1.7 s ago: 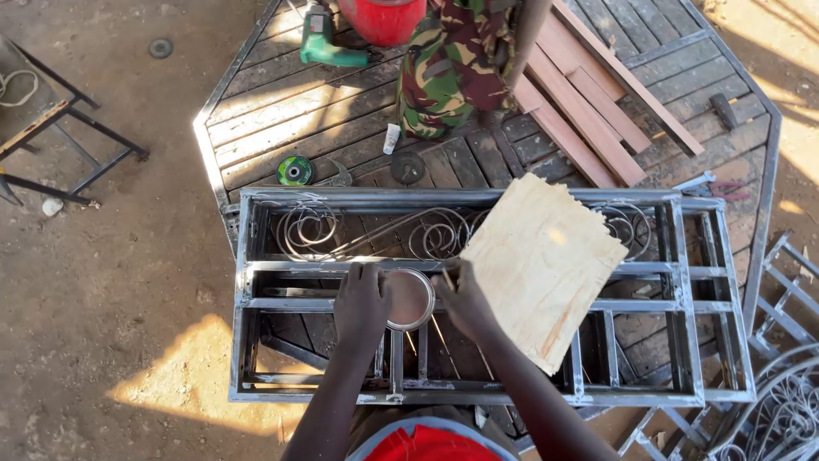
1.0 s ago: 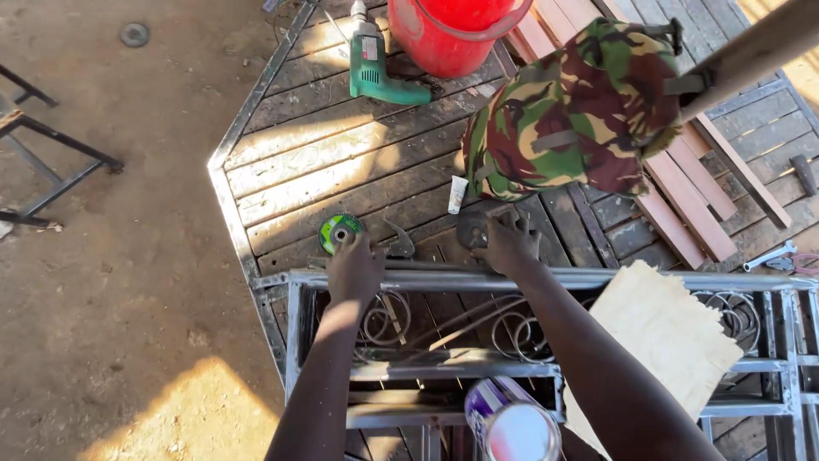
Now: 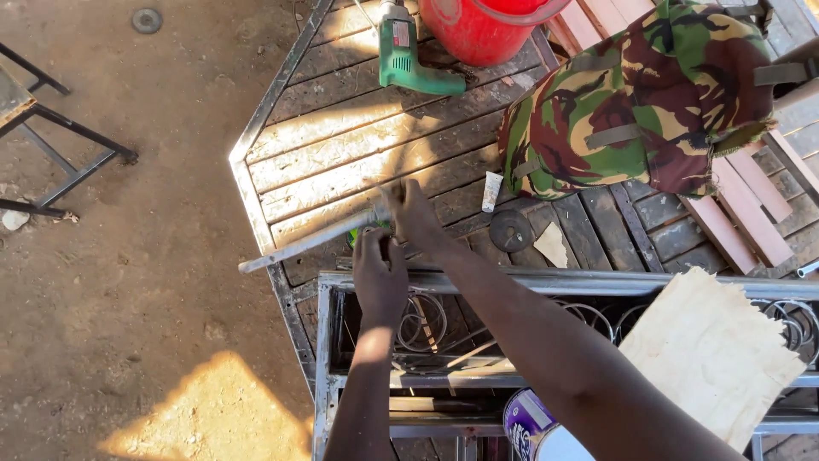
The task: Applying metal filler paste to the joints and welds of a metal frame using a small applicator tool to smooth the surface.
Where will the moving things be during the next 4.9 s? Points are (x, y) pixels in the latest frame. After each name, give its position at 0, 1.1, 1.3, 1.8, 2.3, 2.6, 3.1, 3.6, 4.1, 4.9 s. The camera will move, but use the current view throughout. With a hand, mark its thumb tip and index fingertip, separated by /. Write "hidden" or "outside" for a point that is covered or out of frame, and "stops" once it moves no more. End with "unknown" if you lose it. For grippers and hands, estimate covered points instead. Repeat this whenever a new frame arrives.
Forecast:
metal claw hammer: (339, 228) outside outside outside outside outside outside outside outside outside
purple and white filler can: (541, 428) (541, 428) (544, 425) (565, 419) (567, 420) (570, 427) (585, 436) (585, 425) stops
round metal can lid: (566, 448) (566, 448) (564, 448) (581, 443) (583, 444) (584, 451) outside (592, 450) stops
left hand: (389, 240)/(389, 233) outside/(548, 459) (550, 445)/(521, 439) outside/(536, 436) outside/(536, 437) outside/(534, 439) outside/(564, 428) outside/(567, 430) stops
right hand: (387, 189)/(394, 199) outside outside outside (622, 456)/outside (615, 449)/outside (595, 450)/outside outside (628, 454)/outside outside/(624, 447)

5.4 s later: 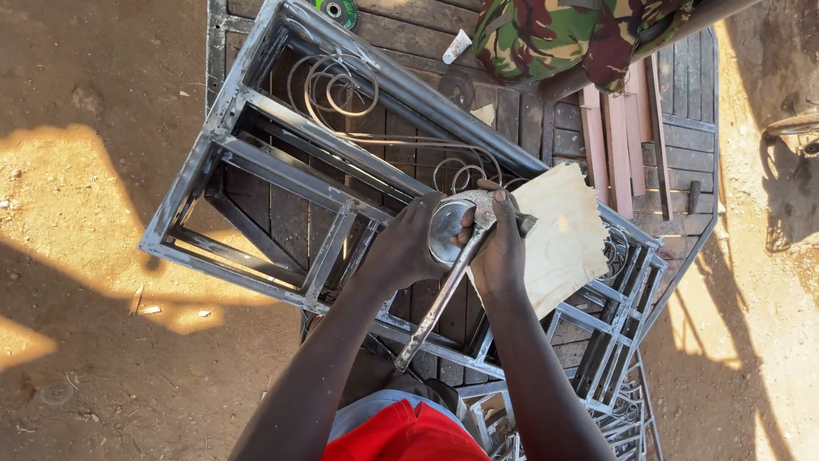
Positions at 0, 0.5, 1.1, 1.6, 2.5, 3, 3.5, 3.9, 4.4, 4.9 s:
metal claw hammer: (466, 254) (476, 253) (489, 241) (486, 250) (563, 140) (543, 140) (526, 140) stops
dark cutting disc: (456, 88) (456, 88) (456, 88) (456, 88) (456, 88) (456, 88) (458, 88) (483, 163) (489, 190) (488, 189)
left hand: (444, 271)/(442, 198) (448, 277)/(443, 203) (453, 273)/(446, 201) (451, 275)/(444, 203) (457, 280)/(445, 197) (454, 275)/(445, 190) (452, 266)/(443, 190) (454, 280)/(443, 189) (475, 273)/(435, 192) (471, 272)/(438, 200)
right hand: (502, 195)/(482, 182) (494, 193)/(480, 183) (483, 193)/(470, 189) (489, 188)/(474, 188) (504, 118)/(491, 76) (507, 93)/(494, 75) (452, 88)/(444, 67) (483, 161)/(479, 152) (479, 200)/(475, 183) (479, 198)/(473, 181)

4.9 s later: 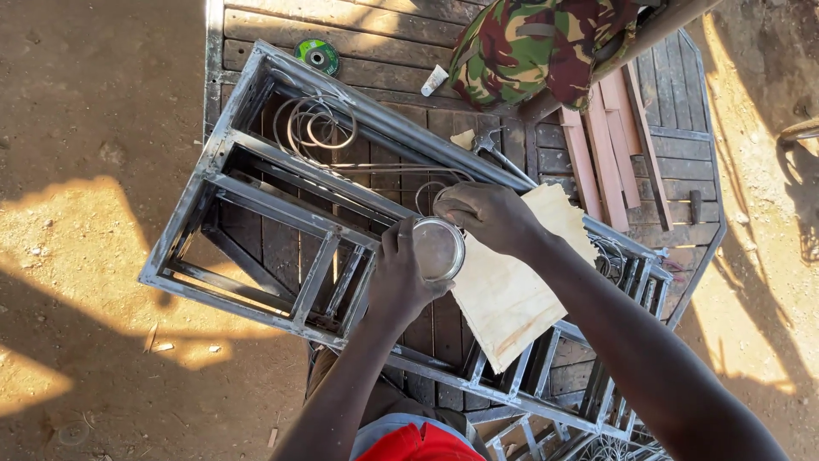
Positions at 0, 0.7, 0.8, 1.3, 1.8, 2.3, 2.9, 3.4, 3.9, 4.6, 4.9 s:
purple and white filler can: (431, 251) (436, 250) (437, 248) (438, 246) (440, 246) (440, 244) (441, 246) (440, 245) (441, 244) stops
round metal can lid: (434, 250) (439, 248) (440, 245) (440, 242) (441, 242) (441, 240) (442, 242) (440, 241) (441, 239) (442, 240) (448, 236)
dark cutting disc: (454, 205) (464, 212) (472, 204) (478, 208) (475, 208) (484, 207) (468, 205) (469, 201) (479, 207) (482, 207) (499, 224)
left hand: (447, 288)/(410, 218) (448, 284)/(417, 218) (444, 280)/(423, 210) (439, 288)/(434, 209) (440, 283)/(436, 209) (440, 284)/(434, 209) (435, 284)/(421, 206) (438, 283)/(415, 208) (451, 281)/(420, 209) (448, 279)/(422, 210) (450, 276)/(432, 206)
right hand: (444, 213)/(438, 198) (453, 206)/(463, 199) (467, 201)/(473, 192) (473, 206)/(475, 201) (466, 207)/(475, 206) (463, 198)/(473, 201) (461, 207)/(465, 203) (462, 206)/(464, 200) (471, 206)/(473, 202) (469, 200)/(478, 197) (490, 218)/(490, 202)

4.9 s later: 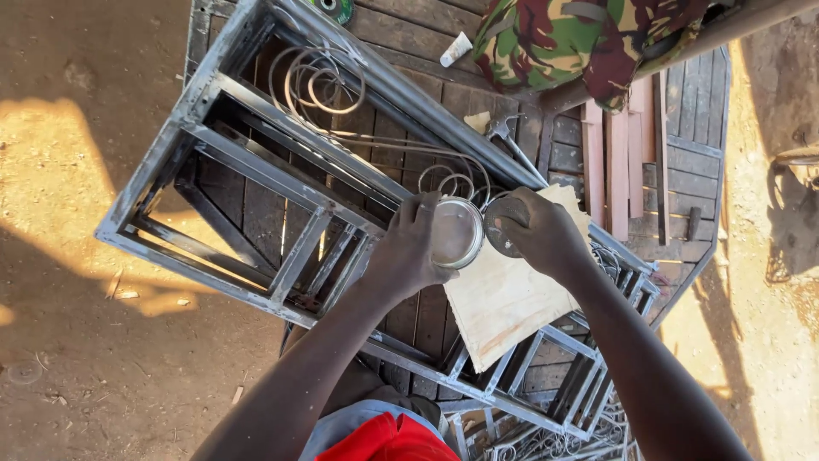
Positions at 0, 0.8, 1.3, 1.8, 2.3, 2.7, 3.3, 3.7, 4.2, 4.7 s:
round metal can lid: (452, 232) (451, 231) (450, 229) (453, 231) (454, 233) (450, 230) (401, 205) (349, 202) (352, 198) (353, 196)
dark cutting disc: (508, 227) (507, 233) (506, 228) (510, 234) (528, 199) (513, 195) (514, 215) (517, 216) (505, 201) hidden
left hand: (448, 275)/(439, 197) (447, 274)/(437, 195) (446, 273)/(437, 195) (448, 275)/(438, 196) (455, 284)/(448, 190) (470, 274)/(449, 193) (369, 178)/(382, 179) (317, 190)/(323, 196) (342, 183)/(327, 171) (307, 170)/(311, 170)
right hand: (501, 220)/(503, 201) (503, 228)/(500, 215) (500, 225)/(497, 214) (494, 224)/(498, 219) (527, 197)/(532, 182) (522, 195)/(519, 189) (526, 216)/(522, 212) (529, 217)/(526, 211) (517, 202)/(513, 194) (483, 117)/(489, 105)

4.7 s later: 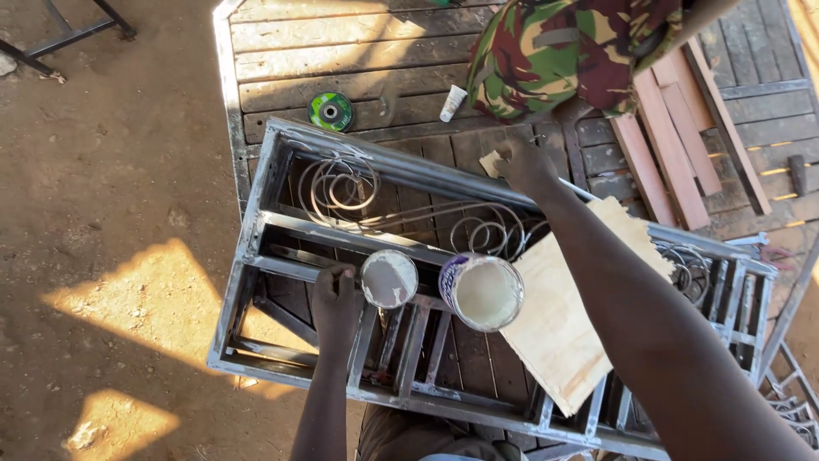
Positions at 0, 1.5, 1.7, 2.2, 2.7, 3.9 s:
small plywood scrap: (491, 163) (568, 265) (538, 333) (541, 430) (471, 404) (310, 417)
left hand: (343, 270)/(348, 266) (433, 276)/(437, 275) (542, 332)/(521, 292) (527, 423)/(524, 424) (460, 436)/(453, 438) (303, 441)/(316, 428)
right hand: (495, 157)/(498, 143) (575, 260)/(574, 264) (554, 345)/(545, 316) (553, 438)/(548, 411) (479, 418)/(474, 384) (321, 460)/(326, 441)

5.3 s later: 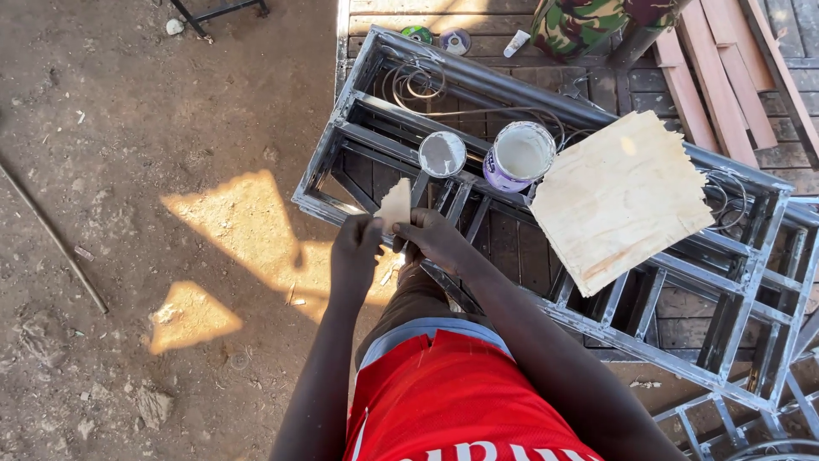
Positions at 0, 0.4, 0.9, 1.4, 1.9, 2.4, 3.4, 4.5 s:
small plywood scrap: (394, 206) (413, 209) (427, 214) (402, 242) (406, 251) (457, 264) (504, 242) (510, 229)
left hand: (379, 220)/(378, 225) (403, 217)/(407, 236) (411, 216)/(416, 237) (336, 294)/(338, 263) (396, 252)/(399, 271) (454, 255)/(451, 274) (386, 285)/(389, 284) (491, 213)/(488, 228)
right hand: (395, 224)/(387, 224) (414, 220)/(403, 230) (431, 220)/(417, 236) (404, 247)/(400, 263) (407, 262)/(396, 273) (460, 253)/(453, 255) (512, 233)/(513, 231) (522, 222)/(520, 222)

